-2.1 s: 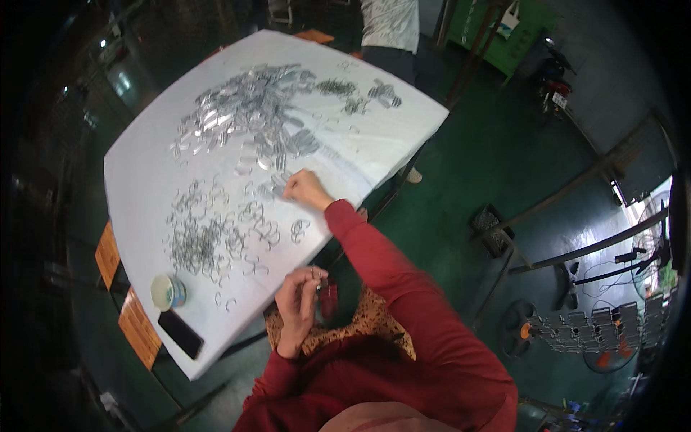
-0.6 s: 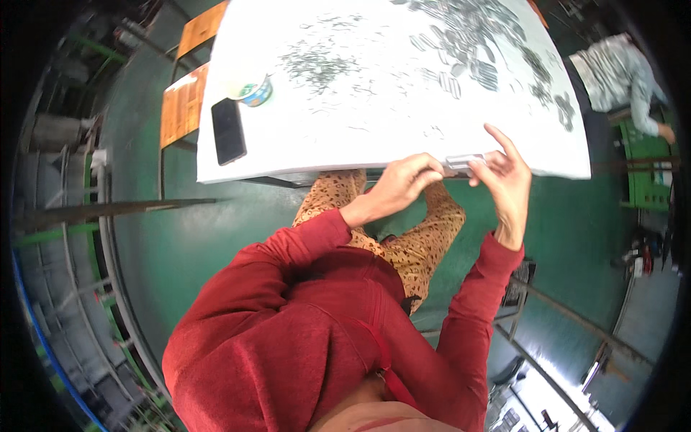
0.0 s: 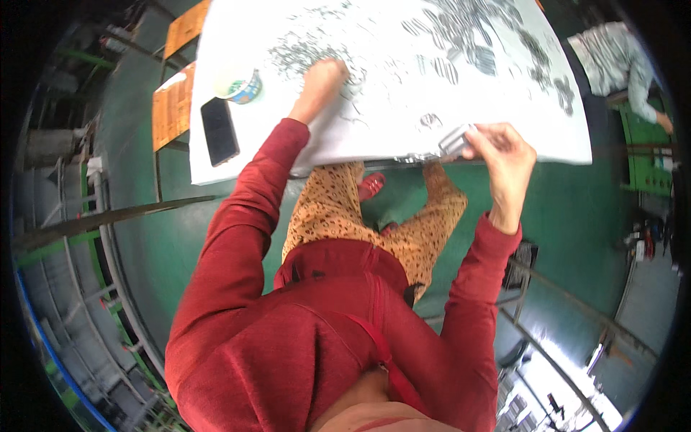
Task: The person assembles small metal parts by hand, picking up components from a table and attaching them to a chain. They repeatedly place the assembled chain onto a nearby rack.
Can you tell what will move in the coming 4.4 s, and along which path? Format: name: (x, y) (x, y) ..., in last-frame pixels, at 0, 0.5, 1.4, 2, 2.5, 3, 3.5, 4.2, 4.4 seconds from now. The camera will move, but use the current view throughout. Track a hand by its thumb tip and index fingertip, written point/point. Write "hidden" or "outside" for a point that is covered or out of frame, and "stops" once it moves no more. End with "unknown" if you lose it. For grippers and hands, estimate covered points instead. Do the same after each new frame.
long chain of metal plates and hooks: (419, 158) (424, 164) (447, 150) (444, 153) (441, 155) (438, 157) (416, 158) (430, 166) (428, 170)
slotted oval metal plate: (456, 139) (453, 138) hidden hidden hidden hidden (428, 156) (442, 164) (442, 165)
slotted oval metal plate: hidden hidden hidden (457, 89) (459, 124) (457, 140) (457, 146) (473, 150) (474, 151)
left hand: (342, 73)/(338, 73) (422, 108)/(427, 105) (447, 154)/(447, 150) (438, 158)/(443, 154) (444, 147)/(441, 142) (437, 161)/(432, 141) (300, 82)/(300, 80) (288, 83)/(284, 84) (295, 78)/(294, 77)
right hand: (470, 132)/(474, 124) (470, 137)/(469, 124) (473, 98)/(472, 94) (468, 92)/(469, 84) (466, 129)/(479, 108) (463, 148)/(472, 136) (463, 154)/(474, 142) (479, 156)/(492, 145) (480, 159)/(492, 148)

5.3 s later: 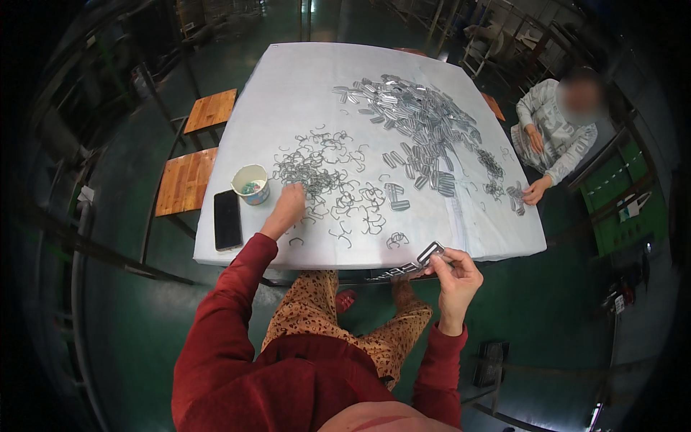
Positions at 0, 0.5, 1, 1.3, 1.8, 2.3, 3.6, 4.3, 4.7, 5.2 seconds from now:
long chain of metal plates and hooks: (402, 270) (399, 277) (444, 274) (497, 336) outside outside hidden hidden hidden hidden
slotted oval metal plate: (409, 268) (405, 273) (473, 335) (518, 376) (579, 431) hidden hidden hidden hidden hidden
slotted oval metal plate: (430, 255) (425, 258) (448, 257) (523, 324) hidden hidden hidden hidden hidden hidden
curved wire hook: hidden (427, 241) (474, 248) hidden hidden hidden hidden hidden hidden hidden
left hand: (297, 198)/(299, 194) (408, 247)/(411, 241) (463, 262)/(469, 253) (549, 288)/(558, 282) (463, 300)/(463, 301) (433, 267)/(440, 266) (424, 278)/(439, 271) (347, 197)/(345, 197) (323, 149)/(323, 149) (337, 162)/(335, 160)
right hand: (434, 259)/(440, 251) (435, 261)/(441, 245) (458, 266)/(468, 250) (539, 293)/(548, 283) unknown

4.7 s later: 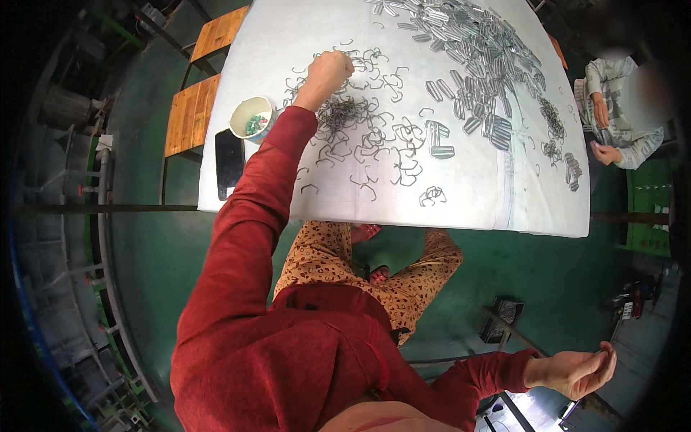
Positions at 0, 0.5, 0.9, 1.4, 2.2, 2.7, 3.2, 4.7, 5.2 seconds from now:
slotted oval metal plate: (443, 151) (443, 151) (443, 151) (444, 154) (434, 194) (426, 191) (415, 203) hidden (447, 249)
slotted oval metal plate: hidden hidden hidden hidden hidden hidden hidden (464, 184) (463, 234)
curved wire hook: hidden hidden hidden (383, 174) (424, 182) (426, 179) hidden hidden hidden
left hand: (347, 70)/(347, 70) (366, 85)/(363, 82) (353, 82)/(356, 77) (376, 181)/(375, 182) (418, 182)/(415, 180) (418, 191)/(415, 185) (420, 192)/(418, 186) (399, 114)/(394, 111) (390, 97)/(388, 94)
right hand: (606, 359)/(612, 352) (601, 326)/(608, 319) (458, 165)/(465, 157) (451, 157)/(455, 158) (436, 191)/(441, 181) (425, 202)/(445, 181) (416, 209)/(449, 182) (474, 179)/(481, 173) (474, 236)/(480, 223)

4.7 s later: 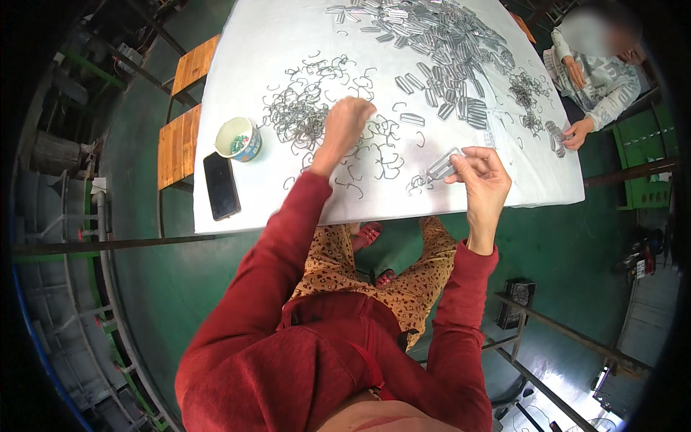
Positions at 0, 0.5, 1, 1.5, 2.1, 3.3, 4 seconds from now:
slotted oval metal plate: (445, 164) (453, 213) (447, 225) (443, 227) (434, 242) hidden (440, 222)
slotted oval metal plate: hidden hidden hidden hidden (476, 109) (463, 205) (467, 218)
curved wire hook: hidden hidden (461, 205) (455, 213) (440, 230) hidden hidden
left hand: (374, 113)/(369, 110) (364, 99)/(363, 97) (450, 210)/(449, 206) (445, 213)/(447, 210) (430, 226)/(432, 222) (446, 217)/(443, 212) (404, 182)/(407, 166)
right hand: (454, 157)/(460, 150) (465, 213)/(469, 199) (459, 227)/(463, 215) (455, 225)/(459, 213) (472, 127)/(472, 122) (470, 206)/(472, 196) (470, 226)/(483, 213)

